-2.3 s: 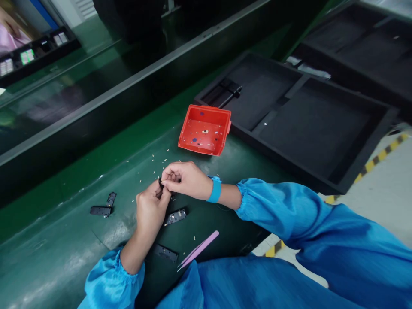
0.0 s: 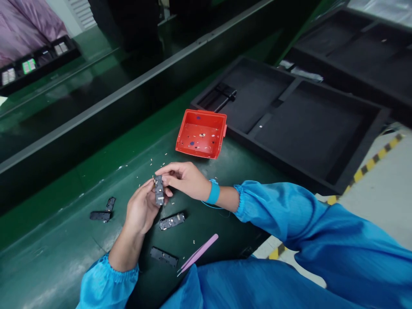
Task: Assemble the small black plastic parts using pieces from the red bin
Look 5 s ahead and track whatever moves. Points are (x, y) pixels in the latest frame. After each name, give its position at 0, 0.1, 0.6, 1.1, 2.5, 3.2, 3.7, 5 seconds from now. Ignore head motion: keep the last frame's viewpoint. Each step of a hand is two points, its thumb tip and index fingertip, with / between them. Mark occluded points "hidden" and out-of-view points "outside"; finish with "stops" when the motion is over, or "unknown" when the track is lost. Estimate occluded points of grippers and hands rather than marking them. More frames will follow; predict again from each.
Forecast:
small black plastic part: (158, 190) (159, 189) (154, 180) (164, 184) (159, 182) (164, 180) (163, 181) (163, 184)
left hand: (154, 181)/(164, 180) (157, 181)/(165, 179) (149, 178)/(153, 173) (154, 181)/(151, 178) (162, 182)/(164, 181) (167, 186)/(171, 184) (166, 186)/(169, 179) (166, 188)/(169, 184)
right hand: (162, 180)/(156, 175) (161, 180)/(157, 176) (161, 187)/(164, 183) (163, 186)/(159, 183) (164, 179)/(157, 170) (159, 183)/(161, 179) stops

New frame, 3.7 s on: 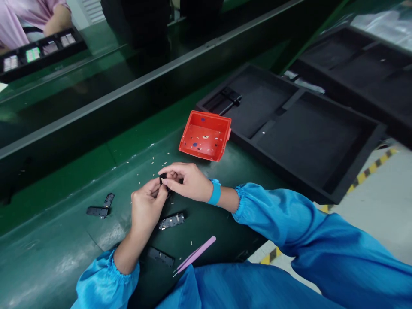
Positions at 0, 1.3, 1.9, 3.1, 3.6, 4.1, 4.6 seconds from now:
small black plastic part: (164, 179) (164, 182) (164, 181) (166, 180) (155, 174) (164, 214) (172, 216)
left hand: (167, 185)/(170, 178) (166, 186)/(169, 183) (166, 184)/(168, 178) (169, 183)/(171, 179) (157, 176)/(155, 173) (148, 204)/(142, 184) (169, 232)/(170, 221)
right hand: (164, 180)/(159, 177) (169, 178)/(159, 177) (174, 168)/(163, 167) (162, 180)/(164, 177) (162, 184)/(168, 177) (173, 214)/(177, 211) (179, 225)/(173, 216)

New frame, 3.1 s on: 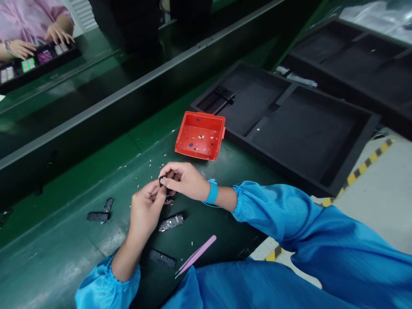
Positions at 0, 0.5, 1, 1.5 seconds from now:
small black plastic part: (164, 183) (153, 177) (164, 217) (172, 218)
left hand: (167, 186)/(169, 181) (155, 179)/(153, 176) (147, 208)/(140, 188) (170, 234)/(170, 224)
right hand: (160, 182)/(161, 180) (160, 186)/(166, 179) (172, 216)/(176, 213) (179, 227)/(173, 218)

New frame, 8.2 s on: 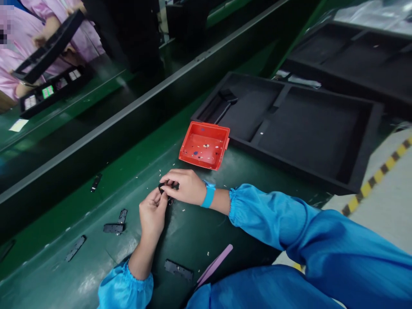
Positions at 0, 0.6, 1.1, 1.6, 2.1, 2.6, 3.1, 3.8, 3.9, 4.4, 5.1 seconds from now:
black plastic part with metal inserts: (167, 186) (168, 187) (168, 188) (167, 190) (168, 187) (167, 186) (169, 186) (166, 210) (168, 208) (183, 233) (183, 233)
small black plastic part: (96, 183) (96, 183) (96, 183) (96, 183) (96, 183) (96, 183) (96, 183) (96, 183) (96, 183) (115, 176) (137, 168)
left hand: (169, 191)/(168, 185) (168, 191)/(168, 185) (171, 193)/(171, 188) (170, 192)/(172, 189) (169, 191)/(169, 185) (169, 191)/(169, 184) (170, 192)/(172, 188) (160, 198)/(164, 203) (141, 179)/(144, 181) (128, 166)/(129, 161) (137, 172)/(137, 168)
right hand: (164, 187)/(161, 185) (164, 185)/(161, 185) (167, 183)/(164, 188) (164, 185)/(164, 189) (165, 187)/(160, 185) (163, 187)/(158, 184) (164, 190)/(163, 186) (170, 207)/(172, 208) (172, 214)/(174, 215) (164, 194)/(160, 201) (167, 185)/(162, 188)

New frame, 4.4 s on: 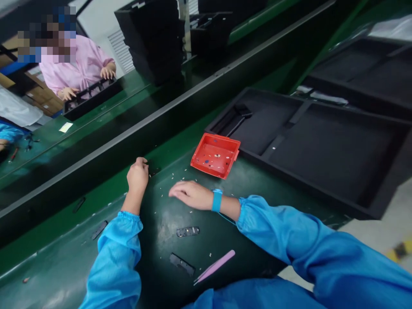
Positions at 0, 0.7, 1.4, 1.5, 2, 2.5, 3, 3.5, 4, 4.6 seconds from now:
small black plastic part: (143, 171) (151, 170) (181, 183) (182, 186) (176, 186) (179, 187) (178, 185) (178, 185) (177, 186) (175, 205)
left hand: (146, 166)/(147, 162) (153, 172)/(154, 169) (178, 188)/(178, 184) (180, 192)/(180, 187) (180, 193)/(183, 193) (180, 194)/(181, 197) (183, 191)/(185, 185) (183, 191)/(186, 186) (184, 193)/(186, 188) (176, 209)/(179, 207)
right hand: (175, 194)/(171, 199) (178, 186)/(174, 188) (172, 187)/(171, 181) (172, 188)/(170, 184) (177, 189)/(172, 184) (178, 188)/(173, 185) (176, 189)/(173, 185) (175, 189)/(173, 186) (175, 191)/(176, 189) (182, 214)/(182, 215)

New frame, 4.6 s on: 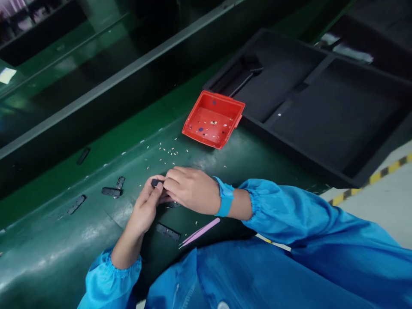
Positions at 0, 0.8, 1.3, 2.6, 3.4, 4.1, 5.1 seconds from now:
small black plastic part: (158, 184) (173, 201) (167, 202) (167, 164) stops
left hand: (161, 183)/(164, 181) (162, 209)/(170, 203) (155, 197)/(157, 187) (160, 168)/(160, 165) (168, 173)/(167, 156) (166, 170)/(164, 161) (169, 171)/(168, 165)
right hand: (168, 188)/(168, 189) (176, 210)/(176, 202) (176, 207)/(177, 210) (167, 165)/(158, 159) (167, 161)/(161, 157) (168, 163)/(159, 154) (168, 162)/(161, 158)

